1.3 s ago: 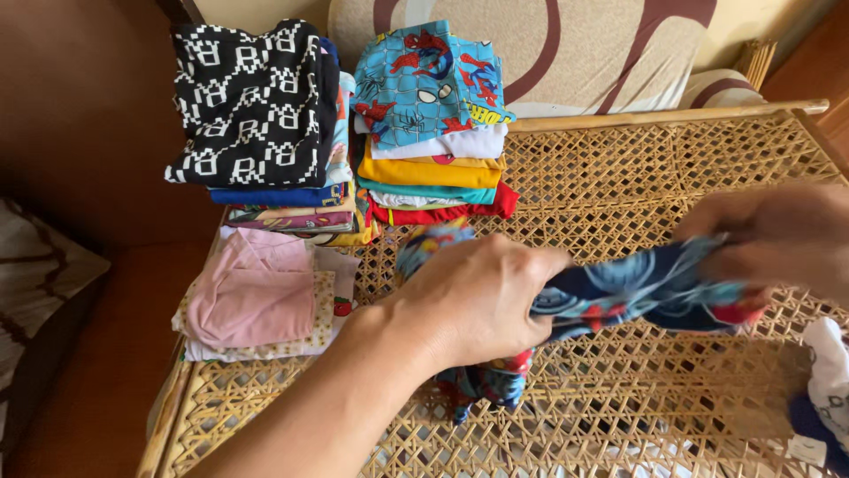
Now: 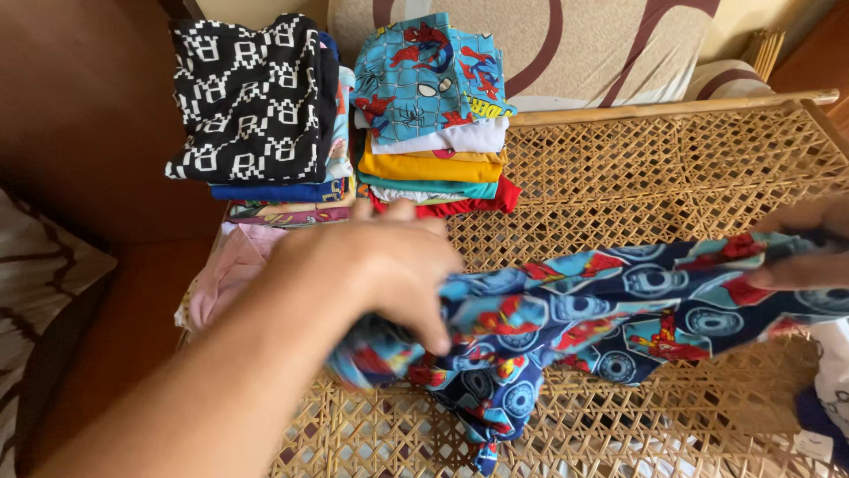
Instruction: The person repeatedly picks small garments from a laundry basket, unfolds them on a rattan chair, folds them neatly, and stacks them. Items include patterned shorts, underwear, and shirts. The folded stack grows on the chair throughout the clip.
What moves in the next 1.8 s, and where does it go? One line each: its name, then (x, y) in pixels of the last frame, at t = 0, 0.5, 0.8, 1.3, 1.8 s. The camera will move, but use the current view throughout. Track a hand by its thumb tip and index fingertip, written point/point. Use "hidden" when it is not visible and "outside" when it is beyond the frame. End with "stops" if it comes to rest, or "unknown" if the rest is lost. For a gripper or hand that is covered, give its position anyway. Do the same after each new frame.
navy Iron Man print shorts: (570, 316) (561, 182) (524, 237) (544, 322) (541, 321)
left hand: (448, 343)/(458, 285) (388, 60)/(365, 15) (395, 238)/(413, 195) (402, 382)/(409, 342) (467, 408)/(451, 344)
right hand: (760, 280)/(747, 257) (763, 184)/(770, 153) (765, 338)/(750, 312) (733, 418)/(718, 410) (668, 394)/(658, 353)

